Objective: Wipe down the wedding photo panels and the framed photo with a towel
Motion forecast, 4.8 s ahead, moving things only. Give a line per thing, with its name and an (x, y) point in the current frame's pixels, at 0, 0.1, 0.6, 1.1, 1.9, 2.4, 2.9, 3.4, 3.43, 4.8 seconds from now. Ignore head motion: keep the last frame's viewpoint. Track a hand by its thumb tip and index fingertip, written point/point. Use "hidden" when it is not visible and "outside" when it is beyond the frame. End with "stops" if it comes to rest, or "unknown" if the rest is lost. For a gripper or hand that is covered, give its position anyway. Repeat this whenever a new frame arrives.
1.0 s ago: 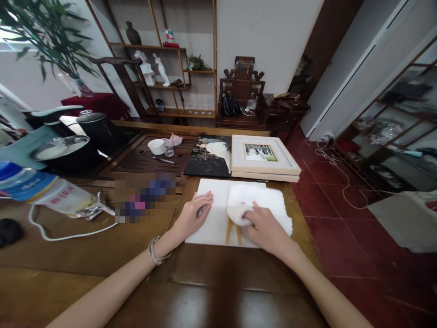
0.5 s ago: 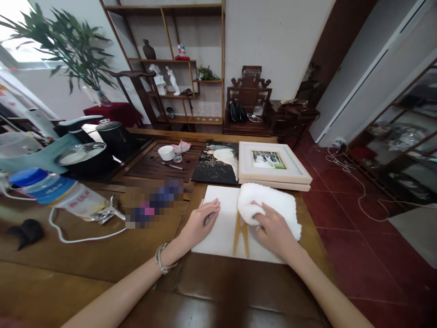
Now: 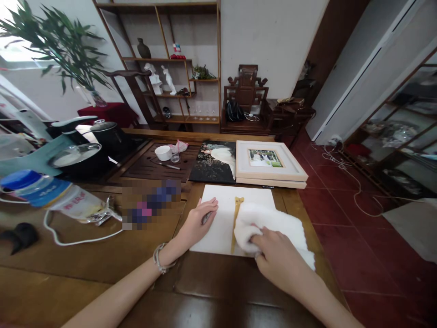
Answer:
white towel: (272, 232) (266, 215) (246, 238) (258, 213) (254, 209) (248, 204) (242, 241) (229, 195) (228, 194) (272, 219)
left hand: (215, 214)/(221, 211) (215, 214)/(221, 211) (212, 215)/(221, 210) (215, 213)/(221, 211) (214, 208)/(220, 206) (214, 209)/(220, 203) (212, 212)/(219, 196) (216, 214)/(222, 208) stops
right hand: (264, 252)/(250, 247) (261, 235)/(247, 228) (237, 271)/(228, 263) (252, 240)/(239, 233) (246, 233)/(235, 227) (240, 224)/(229, 216) (235, 270)/(225, 269) (223, 195)/(218, 200) (222, 194)/(217, 199) (281, 242)/(266, 246)

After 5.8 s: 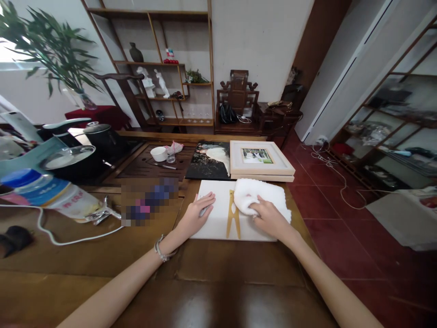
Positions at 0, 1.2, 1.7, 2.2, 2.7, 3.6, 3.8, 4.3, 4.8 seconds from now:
white towel: (261, 199) (245, 201) (241, 225) (238, 197) (243, 214) (252, 189) (262, 197) (261, 204) (269, 230)
left hand: (213, 207)/(219, 200) (213, 208)/(218, 200) (210, 208)/(219, 201) (208, 203)/(213, 192) (210, 203)/(216, 197) (211, 206)/(216, 203) stops
right hand: (260, 219)/(246, 217) (242, 222)/(228, 217) (231, 252)/(223, 247) (226, 216)/(219, 211) (231, 233)/(226, 234) (250, 199)/(242, 202) (261, 215)/(248, 214) (262, 221)/(246, 219) (274, 253)/(256, 256)

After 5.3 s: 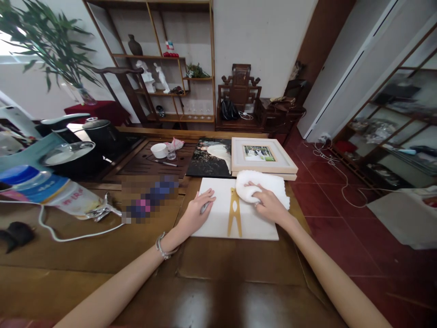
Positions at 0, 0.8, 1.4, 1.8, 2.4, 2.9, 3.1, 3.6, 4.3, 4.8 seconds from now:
white towel: (262, 189) (250, 193) (247, 208) (247, 214) (251, 210) (245, 204) (245, 195) (237, 200) (242, 193) (241, 187)
left hand: (212, 204)/(217, 202) (213, 204)/(218, 201) (212, 204)/(217, 202) (212, 204)/(217, 202) (212, 204)/(217, 201) (212, 204)/(217, 201) (212, 203)/(217, 198) (206, 201)/(212, 187) (213, 206)/(220, 203) (213, 204)/(218, 200)
right hand: (260, 204)/(248, 203) (243, 209)/(230, 204) (243, 228)/(228, 223) (243, 235)/(231, 235) (243, 233)/(232, 230) (241, 223)/(227, 218) (236, 217)/(226, 212) (227, 223)/(219, 218) (232, 205)/(225, 205) (231, 190)/(225, 190)

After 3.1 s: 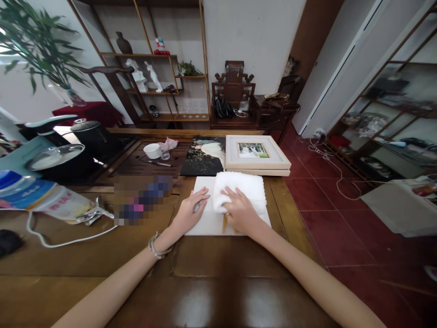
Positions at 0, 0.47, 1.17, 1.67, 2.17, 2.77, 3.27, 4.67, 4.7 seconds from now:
white towel: (239, 192) (231, 198) (236, 190) (235, 185) (266, 208) (258, 190) (263, 208) (235, 218) (236, 214)
left hand: (207, 201)/(211, 196) (199, 200)/(205, 185) (207, 205)/(214, 201) stops
right hand: (230, 215)/(221, 210) (222, 221)/(214, 216) (226, 203)/(220, 203) (225, 188)/(219, 188) (267, 217)/(262, 223) (259, 206)/(250, 209) (268, 225)/(261, 231) (231, 246)/(217, 241) (232, 240)/(219, 235)

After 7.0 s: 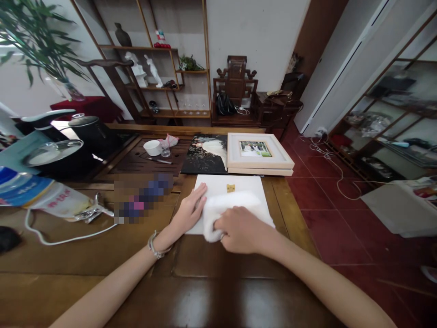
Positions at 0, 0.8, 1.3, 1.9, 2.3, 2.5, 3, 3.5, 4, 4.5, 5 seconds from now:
white towel: (236, 213) (249, 187) (268, 227) (260, 205) (257, 201) (248, 185) (245, 203) (242, 222) (231, 191) (243, 200) (230, 185)
right hand: (226, 232)/(225, 235) (245, 186)/(243, 191) (276, 256)/(260, 257) (257, 229)/(245, 227) (258, 221)/(244, 222) (244, 199)/(233, 201) (236, 223)/(229, 224) (224, 248)/(221, 239) (215, 211)/(212, 204) (232, 218)/(225, 218) (228, 186)/(222, 192)

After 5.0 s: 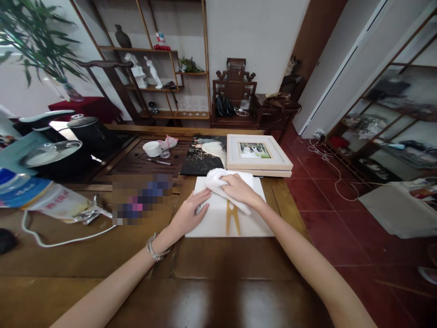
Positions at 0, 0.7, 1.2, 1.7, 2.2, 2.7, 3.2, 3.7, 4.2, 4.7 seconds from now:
white towel: (229, 186) (266, 217) (259, 189) (262, 209) (257, 189) (260, 203) (262, 201) (257, 190) (262, 213) (263, 221)
right hand: (227, 187)/(221, 193) (270, 235)/(265, 242) (255, 205)/(249, 207) (264, 229)/(253, 232) (256, 203)/(253, 208) (258, 219)/(249, 220) (260, 217)/(252, 219) (251, 208)/(243, 206) (254, 227)/(247, 228) (263, 235)/(255, 242)

